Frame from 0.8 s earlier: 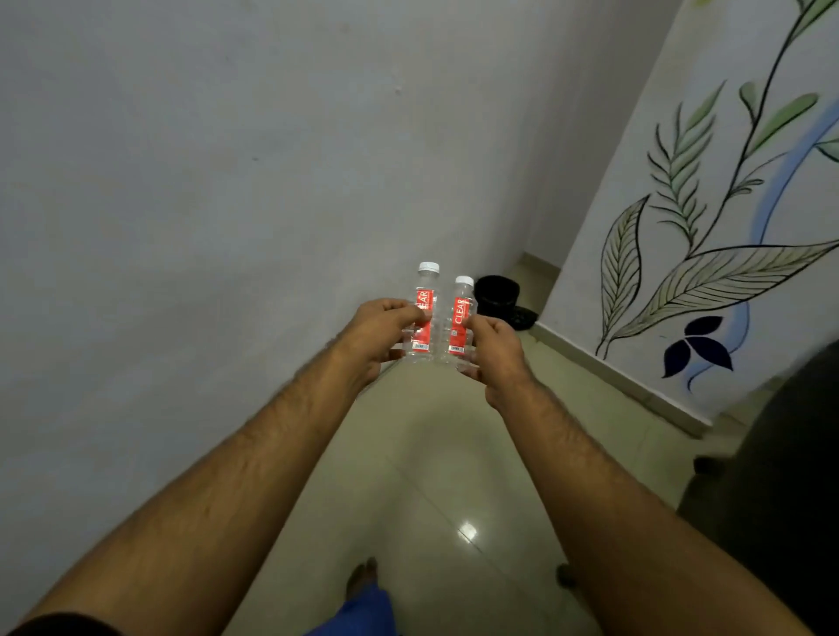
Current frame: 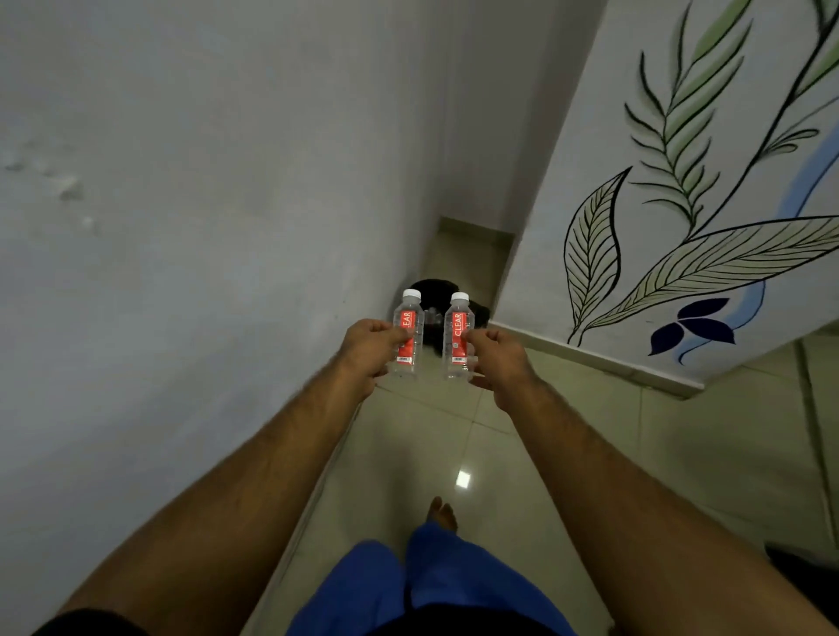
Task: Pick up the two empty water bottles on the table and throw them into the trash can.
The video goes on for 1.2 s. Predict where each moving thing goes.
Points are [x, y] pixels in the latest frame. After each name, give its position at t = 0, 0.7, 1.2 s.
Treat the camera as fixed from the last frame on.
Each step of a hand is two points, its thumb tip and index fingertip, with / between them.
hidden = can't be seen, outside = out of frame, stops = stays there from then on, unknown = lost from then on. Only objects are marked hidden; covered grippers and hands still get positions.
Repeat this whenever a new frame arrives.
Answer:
clear plastic water bottle with red label: [408, 333] [416, 264] [423, 291]
clear plastic water bottle with red label: [458, 336] [438, 268] [438, 292]
left hand: [411, 331]/[403, 331] [420, 263]/[416, 269] [425, 286]/[419, 292]
right hand: [466, 332]/[470, 338] [440, 262]/[445, 271] [437, 285]/[439, 294]

